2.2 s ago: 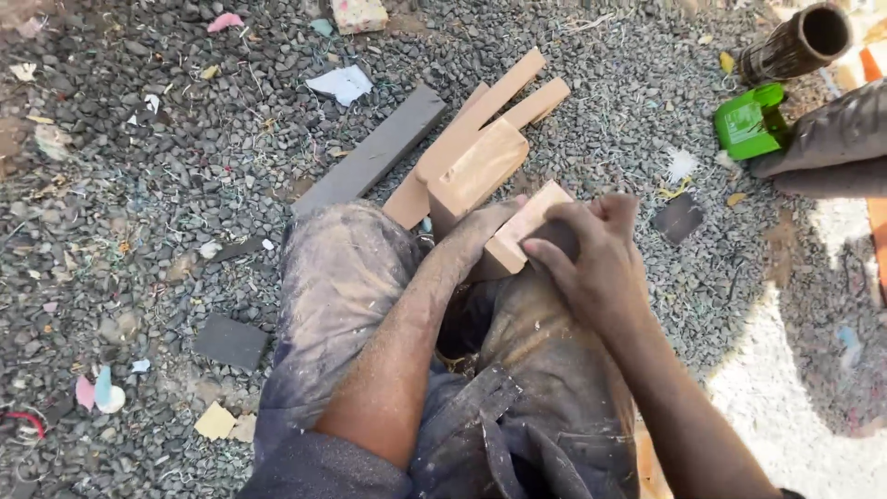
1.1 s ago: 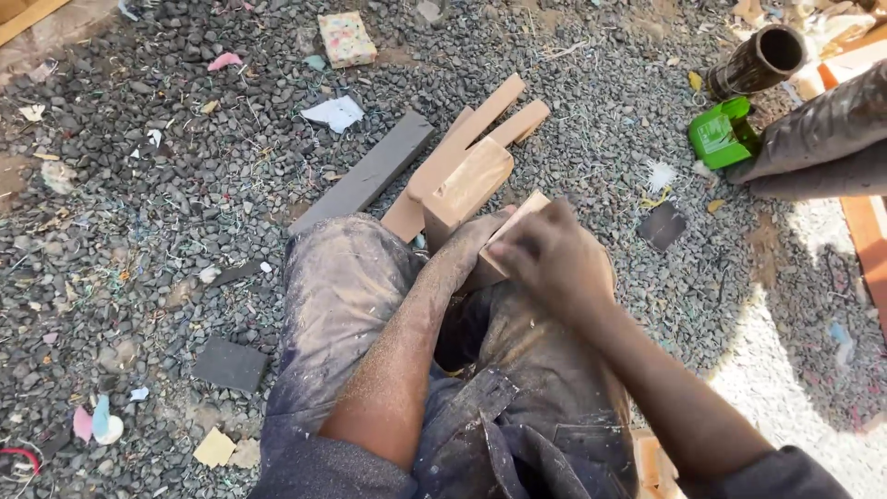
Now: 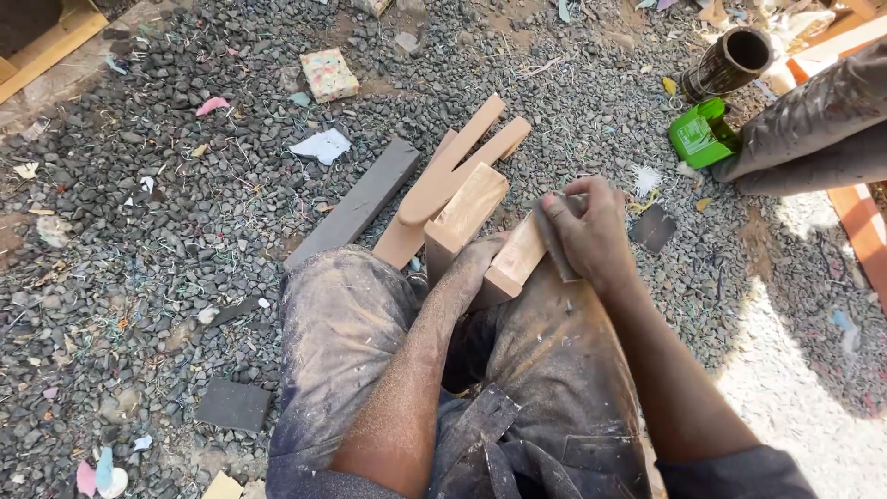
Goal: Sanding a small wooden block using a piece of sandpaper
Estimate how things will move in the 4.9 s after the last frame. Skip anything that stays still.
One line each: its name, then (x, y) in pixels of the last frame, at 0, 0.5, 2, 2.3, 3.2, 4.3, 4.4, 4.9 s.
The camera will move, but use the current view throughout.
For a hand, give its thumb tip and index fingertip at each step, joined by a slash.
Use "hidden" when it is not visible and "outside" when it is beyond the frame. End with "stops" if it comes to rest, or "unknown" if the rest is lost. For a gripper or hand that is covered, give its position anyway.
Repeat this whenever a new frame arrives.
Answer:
pale wooden block: (517, 256) (515, 272) (520, 282) (509, 301) (503, 295) (494, 289) stops
folded dark gray sandpaper: (557, 238) (556, 296) (545, 307) (546, 318) (545, 320) (547, 324) stops
left hand: (505, 244)/(516, 240) (499, 249)/(510, 234) (507, 252)/(521, 241) (508, 258)/(510, 250) (493, 248)/(492, 245) (502, 255)/(517, 249) (503, 254)/(519, 252) (508, 258)/(512, 256)
right hand: (544, 202)/(563, 194) (549, 246)/(538, 227) (540, 256)/(521, 248) (533, 262)/(518, 255) (536, 265)/(524, 260) (532, 265)/(520, 262) stops

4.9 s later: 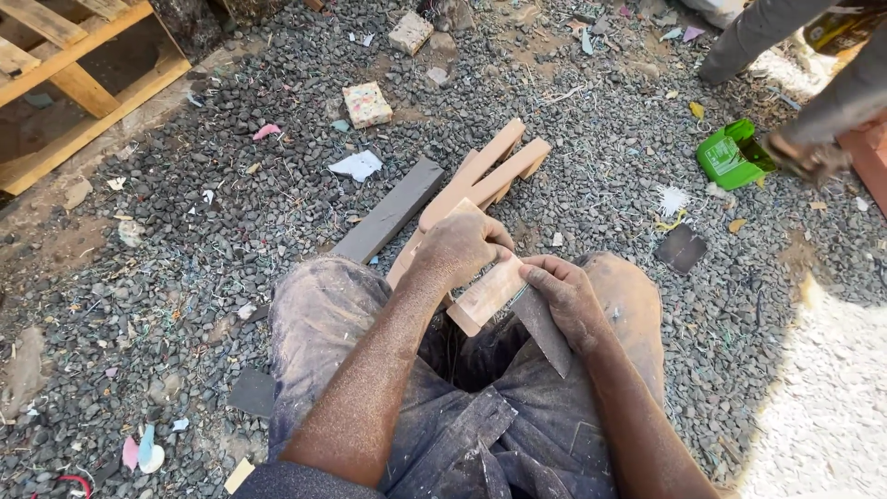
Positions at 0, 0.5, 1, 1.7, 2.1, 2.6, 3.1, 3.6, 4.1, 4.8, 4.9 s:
pale wooden block: (486, 294) (485, 305) (504, 273) (476, 251) (480, 245) (484, 243) (481, 252) (472, 252) stops
folded dark gray sandpaper: (542, 330) (538, 335) (539, 321) (554, 277) (527, 245) (515, 242) (510, 245) (504, 244) (496, 242) (495, 251) (493, 241)
left hand: (504, 258)/(508, 257) (512, 238)/(512, 245) (491, 264)/(496, 242) (473, 279)/(468, 255) (481, 266)/(469, 251) (484, 260)/(476, 250) (483, 257)/(474, 257) (468, 278)/(467, 252) (465, 271)/(462, 252) (466, 277)/(457, 251) (467, 271)/(455, 252)
right hand: (524, 271)/(516, 269) (515, 279)/(509, 277) (523, 259)/(517, 266) (569, 244)/(557, 242) (515, 249)/(516, 221) (515, 262)/(495, 218) (510, 265)/(484, 223) (505, 262)/(480, 220) (500, 260)/(481, 214) (499, 266)/(475, 223) (502, 259)/(478, 213)

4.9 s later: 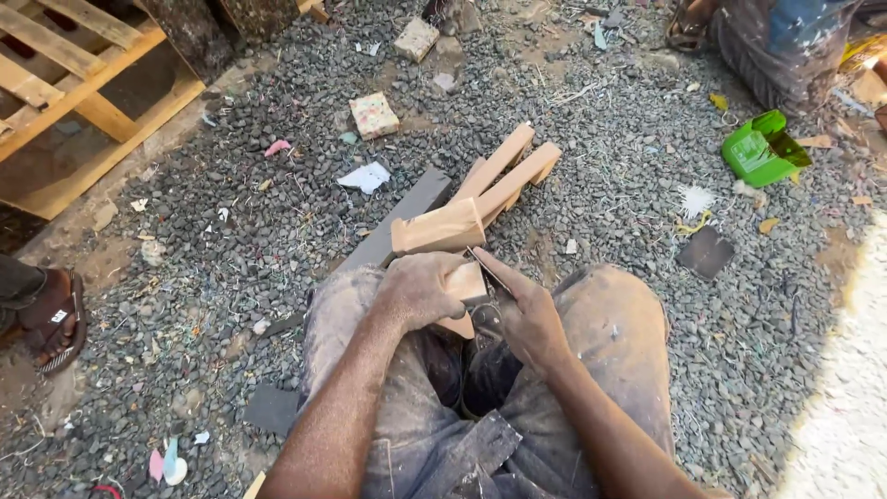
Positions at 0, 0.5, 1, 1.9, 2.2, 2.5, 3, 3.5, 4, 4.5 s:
left hand: (466, 305)/(454, 284) (459, 311)/(457, 281) (464, 312)/(454, 287) (468, 306)/(460, 272) (468, 301)/(462, 271) (468, 302)/(462, 269) (472, 300)/(461, 273) (464, 306)/(461, 272) (465, 309)/(446, 278) (474, 311)/(452, 249)
right hand: (500, 294)/(473, 247) (501, 292)/(475, 250) (494, 319)/(487, 269) (491, 322)/(486, 265) (487, 318)/(483, 260) (489, 323)/(489, 263) (493, 310)/(484, 261) (498, 304)/(475, 254) (497, 297)/(464, 264) (491, 286)/(454, 254)

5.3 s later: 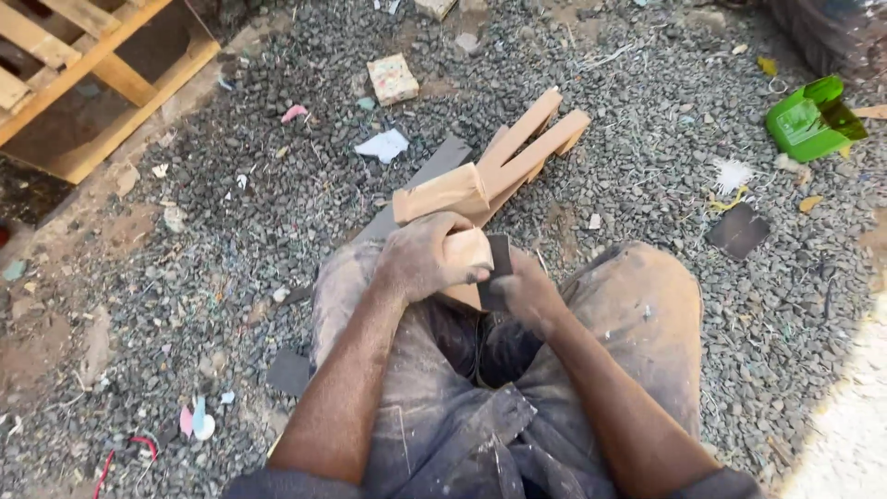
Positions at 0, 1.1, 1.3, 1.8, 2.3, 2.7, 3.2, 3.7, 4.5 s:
folded dark gray sandpaper: (496, 266) (487, 255) (485, 260) (497, 276) (489, 284) (491, 280) (490, 285) (490, 281) (486, 270)
left hand: (485, 279)/(469, 230) (478, 273)/(466, 235) (476, 266)/(466, 236) (468, 266)/(455, 241) (472, 266)/(461, 238) (479, 271)/(459, 239) (478, 273)/(466, 235) stops
right hand: (492, 294)/(475, 267) (489, 273)/(484, 239) (488, 278)/(484, 240) (495, 241)/(494, 241) (483, 241)/(489, 235) (490, 232)/(490, 238) (488, 242)/(488, 245) (482, 235)/(484, 240) (483, 229)/(484, 241)

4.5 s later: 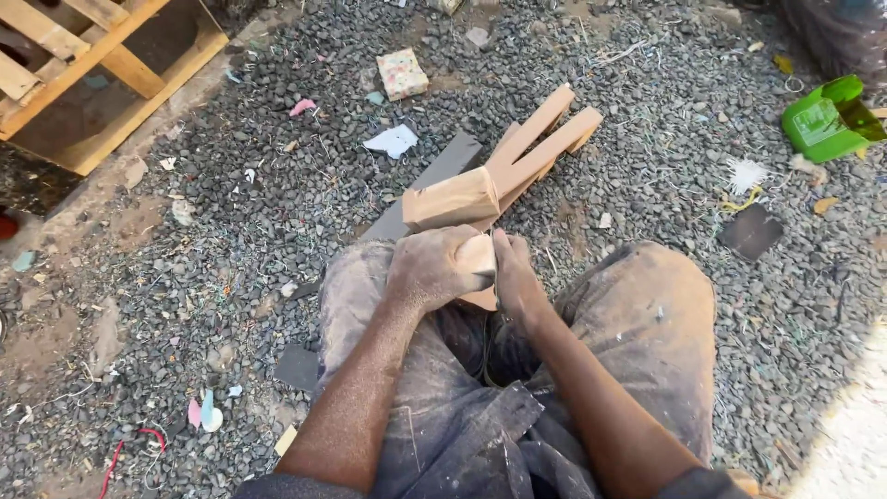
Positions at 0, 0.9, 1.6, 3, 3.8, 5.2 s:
right hand: (493, 230)/(493, 242) (493, 230)/(493, 233) (505, 236)/(501, 242) (504, 296)/(499, 243) (505, 283)/(506, 235) (507, 289)/(505, 232)

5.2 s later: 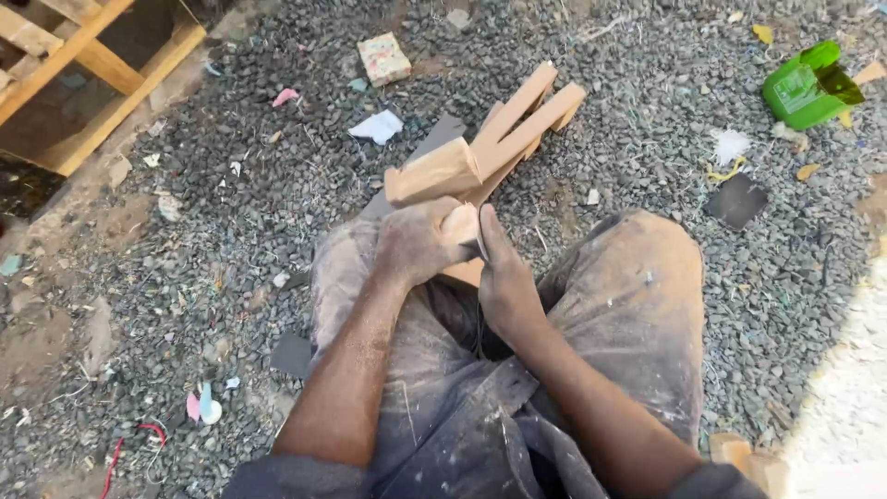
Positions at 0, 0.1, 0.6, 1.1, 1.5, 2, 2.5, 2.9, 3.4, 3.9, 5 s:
folded dark gray sandpaper: (481, 236) (483, 237) (501, 253) (489, 273) stops
right hand: (492, 261)/(487, 204) (490, 258)/(486, 203) (527, 208)/(482, 213) (484, 220)/(486, 230) (491, 222)/(492, 234) (485, 219)/(489, 230) (488, 220)/(491, 235) (488, 224)/(491, 241) (490, 230)/(492, 250) (489, 225)/(487, 252) (477, 232)/(475, 251)

